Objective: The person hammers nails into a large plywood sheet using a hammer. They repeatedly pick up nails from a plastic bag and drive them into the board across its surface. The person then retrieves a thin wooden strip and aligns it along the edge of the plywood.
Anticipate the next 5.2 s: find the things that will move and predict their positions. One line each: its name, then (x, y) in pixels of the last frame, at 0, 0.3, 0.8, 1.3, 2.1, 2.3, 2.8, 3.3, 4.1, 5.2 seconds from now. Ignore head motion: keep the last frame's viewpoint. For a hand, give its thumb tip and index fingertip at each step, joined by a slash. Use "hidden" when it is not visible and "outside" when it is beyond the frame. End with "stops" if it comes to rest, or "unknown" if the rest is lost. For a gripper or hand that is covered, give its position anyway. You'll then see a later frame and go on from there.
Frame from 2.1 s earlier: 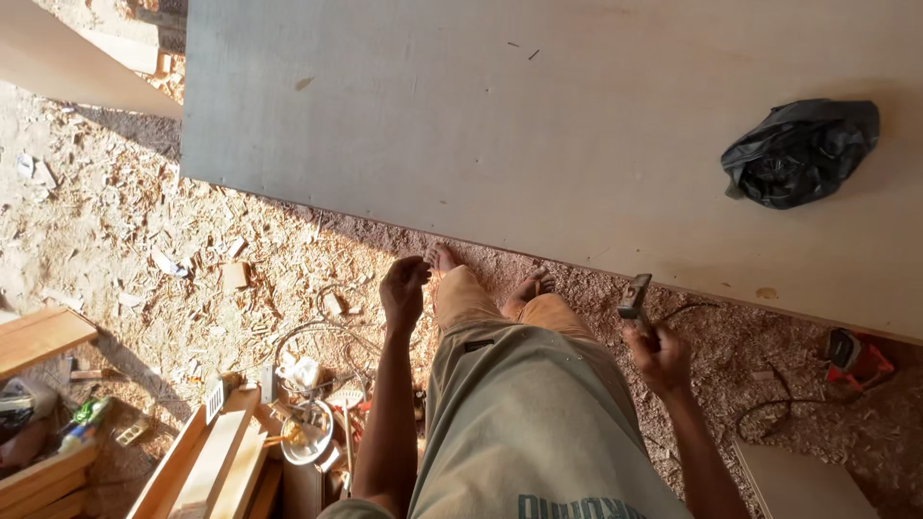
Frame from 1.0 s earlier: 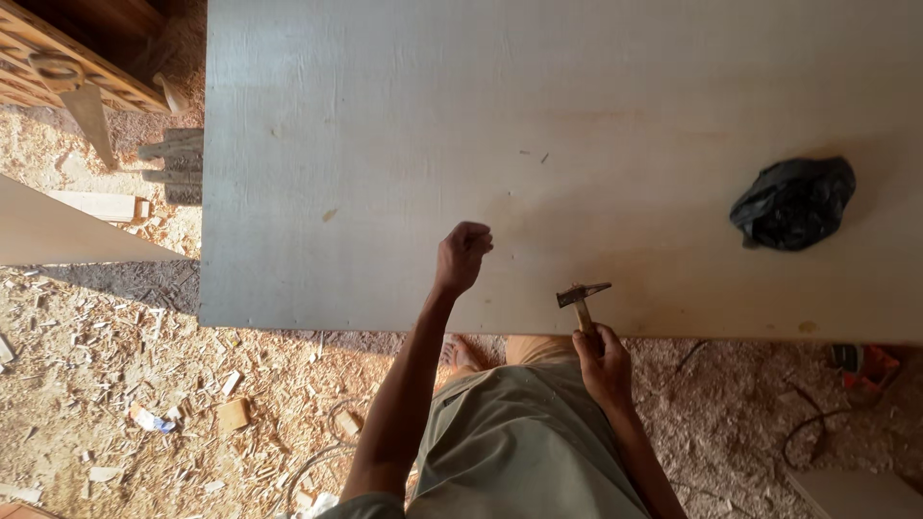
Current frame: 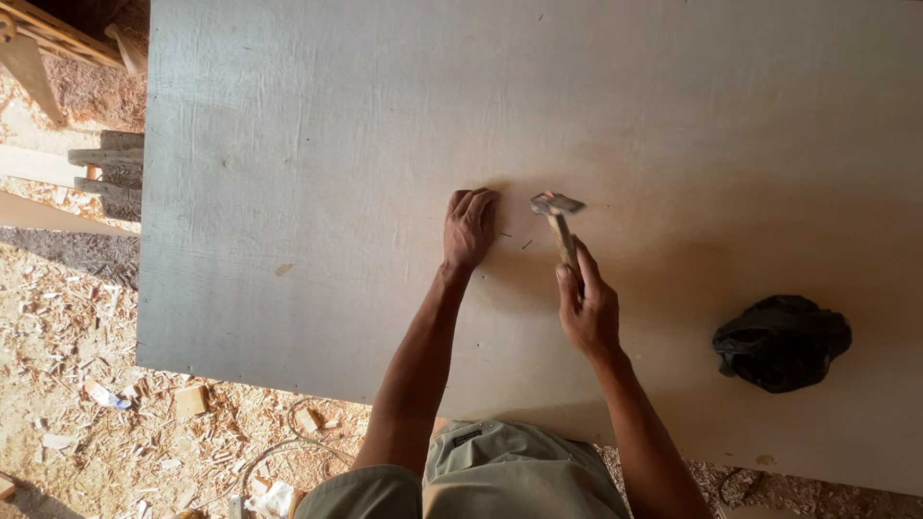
wooden-handled hammer: (561, 229) (519, 202) (526, 199) (513, 212) (522, 203) (508, 198) (508, 185) (511, 168) (550, 166) (536, 119)
small metal nail: (505, 235) (505, 235) (505, 235) (505, 235) (505, 235) (505, 235) (505, 235) (501, 195) (493, 123) (492, 117)
left hand: (492, 202)/(494, 196) (491, 200)/(480, 182) (485, 198)/(474, 169) (471, 195)/(462, 164) (468, 195)/(462, 160) (473, 192)/(459, 158) (491, 241)/(477, 203) (500, 240)/(501, 235) (491, 123)/(495, 116) (500, 121)/(472, 89)
right hand: (562, 270)/(573, 239) (530, 240)/(542, 208) (536, 238)/(546, 203) (523, 243)/(534, 213) (526, 233)/(534, 203) (524, 236)/(527, 205) (527, 223)/(524, 188) (525, 207)/(529, 169) (555, 204)/(569, 170) (532, 160)/(551, 129)

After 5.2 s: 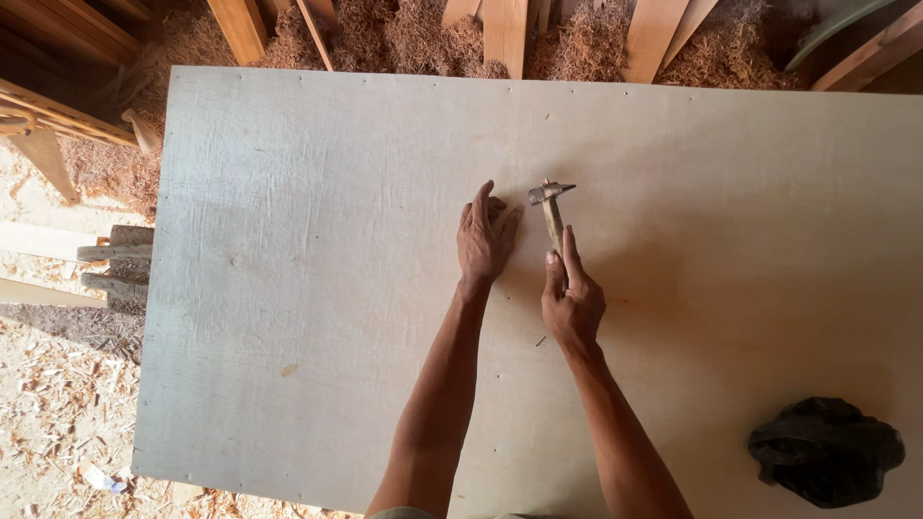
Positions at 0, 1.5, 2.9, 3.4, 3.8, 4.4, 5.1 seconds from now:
wooden-handled hammer: (554, 216) (539, 209) (532, 209) (554, 211) (573, 198) (585, 196) (573, 188)
small metal nail: (541, 340) (541, 340) (541, 340) (527, 273) (516, 220) (501, 142) (496, 132)
left hand: (517, 210)/(490, 180) (484, 213)/(475, 177) (487, 214)/(483, 185) (544, 354)/(540, 353) (500, 265)/(500, 263) (487, 150)/(501, 141) (491, 135)/(493, 127)
right hand: (549, 257)/(569, 227) (540, 245)/(555, 212) (557, 256)/(548, 214) (562, 252)/(571, 216) (566, 240)/(589, 209) (573, 239)/(598, 206) (564, 231)/(586, 198)

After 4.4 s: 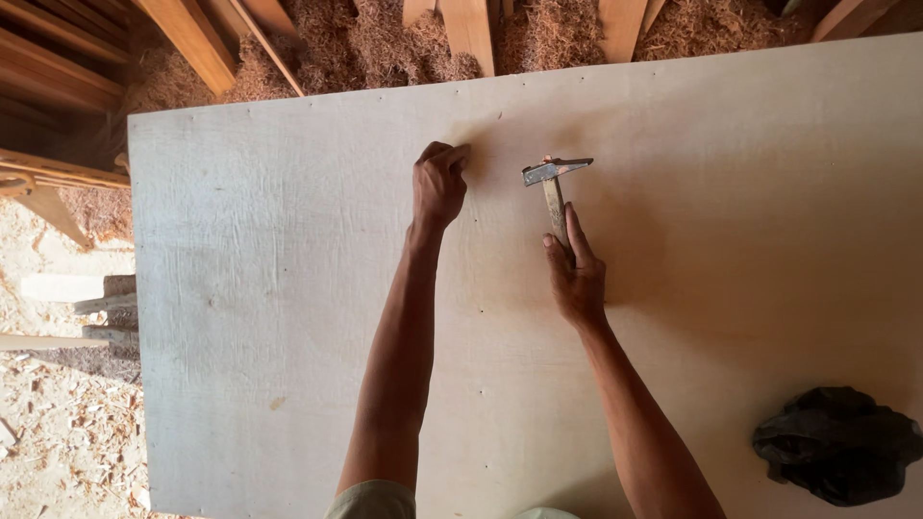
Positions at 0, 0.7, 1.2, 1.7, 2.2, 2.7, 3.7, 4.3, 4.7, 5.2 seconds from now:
wooden-handled hammer: (555, 196) (543, 190) (477, 145) (477, 133) (480, 122) (472, 137) (547, 380) (595, 407) (640, 450) outside
left hand: (456, 159)/(468, 150) (458, 144)/(459, 136) (456, 145)/(443, 124) (456, 145)/(438, 127) (437, 156)/(415, 116) (431, 151)/(418, 115) (451, 159)/(436, 130) (505, 460)/(477, 423) outside outside
right hand: (547, 241)/(571, 205) (538, 234)/(558, 198) (501, 192)/(504, 156) (496, 179)/(500, 142) (495, 168)/(499, 128) (494, 180)/(492, 143) (570, 423)/(567, 388) (590, 447)/(595, 427) (642, 491)/(653, 480) outside

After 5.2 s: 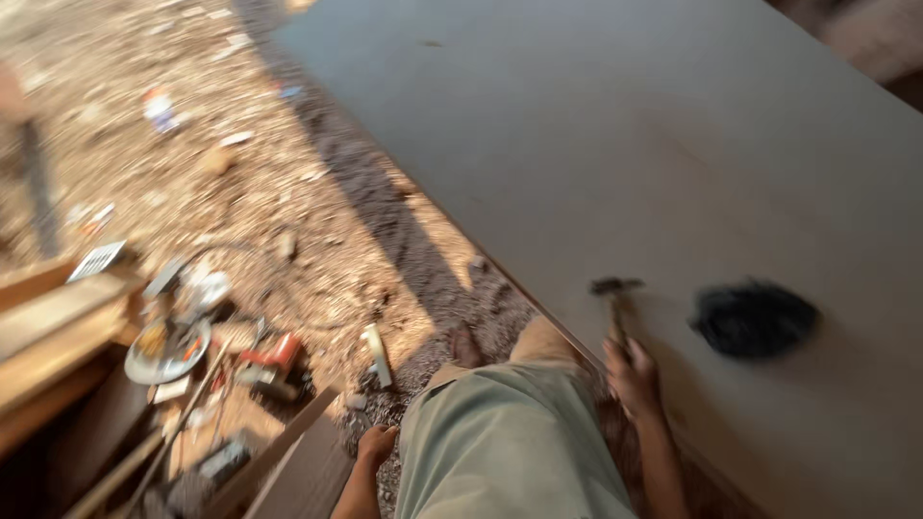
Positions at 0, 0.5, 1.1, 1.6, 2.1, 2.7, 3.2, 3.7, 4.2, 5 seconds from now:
wooden-handled hammer: (617, 310) (681, 401) (782, 476) (777, 446) (784, 449) (778, 445) (777, 440) (772, 378) (750, 366) (834, 461)
black plastic bag of nails: (753, 319) (753, 319) (753, 319) (753, 319) (753, 319) (753, 319) (692, 310) (605, 222) stops
left hand: (404, 417)/(398, 424) (587, 335)/(581, 330) (676, 318)/(682, 308) (685, 305)/(689, 300) (700, 268)/(699, 273) (740, 207)/(713, 207) (700, 321)/(704, 320) (617, 231)/(613, 230) (642, 278)/(638, 277) (735, 351)/(728, 345)
right hand: (608, 341)/(607, 348) (690, 439)/(681, 427) (791, 518)/(774, 504) (780, 487)/(763, 475) (784, 488)/(769, 477) (773, 482)/(764, 473) (773, 477)/(763, 469) (761, 420)/(776, 401) (740, 413)/(768, 394) (801, 491)/(841, 488)

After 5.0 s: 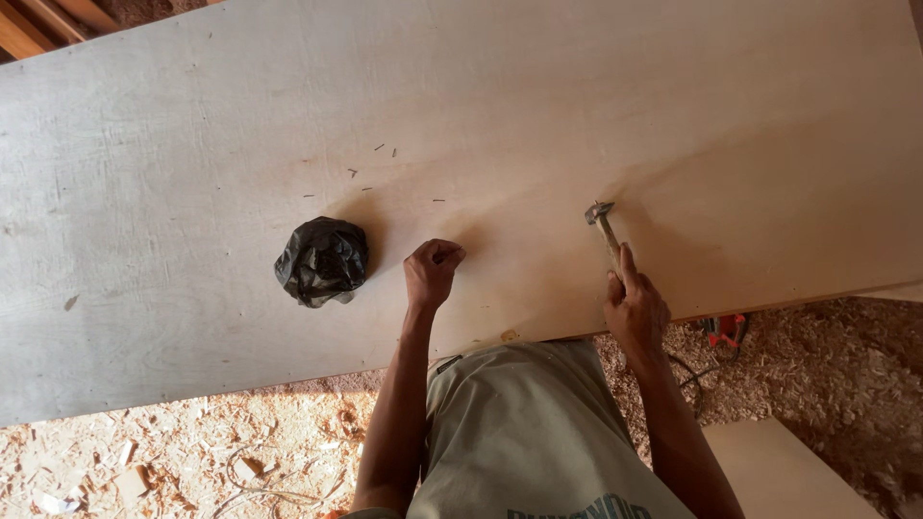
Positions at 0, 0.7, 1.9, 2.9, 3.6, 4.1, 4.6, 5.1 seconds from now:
wooden-handled hammer: (607, 232) (596, 251) (558, 273) (562, 263) (562, 260) (580, 272) (558, 258) (558, 263)
left hand: (459, 251)/(456, 249) (492, 237)/(496, 228) (510, 234)/(513, 228) (539, 252)/(537, 229) (507, 261)/(514, 220) (506, 262)/(515, 223) (507, 261)/(517, 228) (415, 204)/(416, 200)
right hand: (612, 277)/(627, 246) (602, 300)/(619, 269) (582, 314)/(587, 281) (582, 309)/(591, 275) (574, 310)/(585, 279) (582, 308)/(593, 280) (575, 306)/(579, 274) (573, 304)/(578, 271)

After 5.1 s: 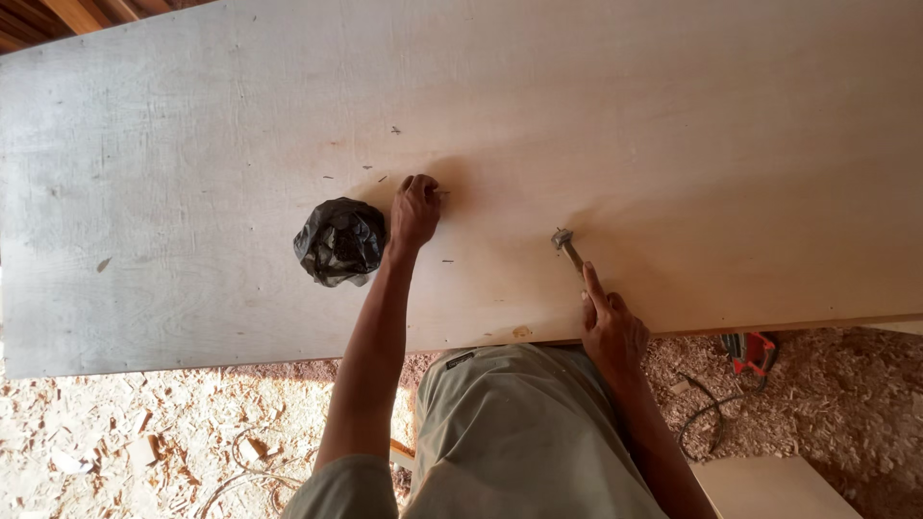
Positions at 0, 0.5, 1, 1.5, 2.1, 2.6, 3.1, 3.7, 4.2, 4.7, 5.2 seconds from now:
wooden-handled hammer: (571, 254) (566, 181) (578, 170) (581, 169) (555, 121) (546, 123) (544, 131) (546, 129) (540, 135) (539, 130) (536, 59)
small metal nail: (441, 192) (475, 184) (526, 128) (532, 122) (532, 123) hidden hidden hidden hidden hidden hidden
small metal nail: (397, 130) (397, 130) (397, 130) (397, 130) (397, 130) (397, 130) (397, 130) (397, 130) (397, 130) (439, 116) (485, 101)
left hand: (431, 190)/(432, 187) (471, 186)/(473, 181) (522, 133)/(524, 125) (526, 132)/(531, 124) (529, 136)/(518, 118) (511, 141)/(505, 100) (506, 138)/(504, 102) (505, 136)/(506, 102) (391, 135)/(392, 136) (365, 140)/(363, 144) (484, 109)/(481, 101)
right hand: (584, 296)/(591, 262) (578, 227)/(589, 191) (590, 215)/(602, 179) (588, 210)/(602, 177) (567, 167)/(579, 131) (563, 170)/(571, 134) (561, 169)/(564, 131) (565, 181)/(565, 144) (560, 176)/(559, 140) (557, 172)/(558, 135) (553, 109)/(555, 65)

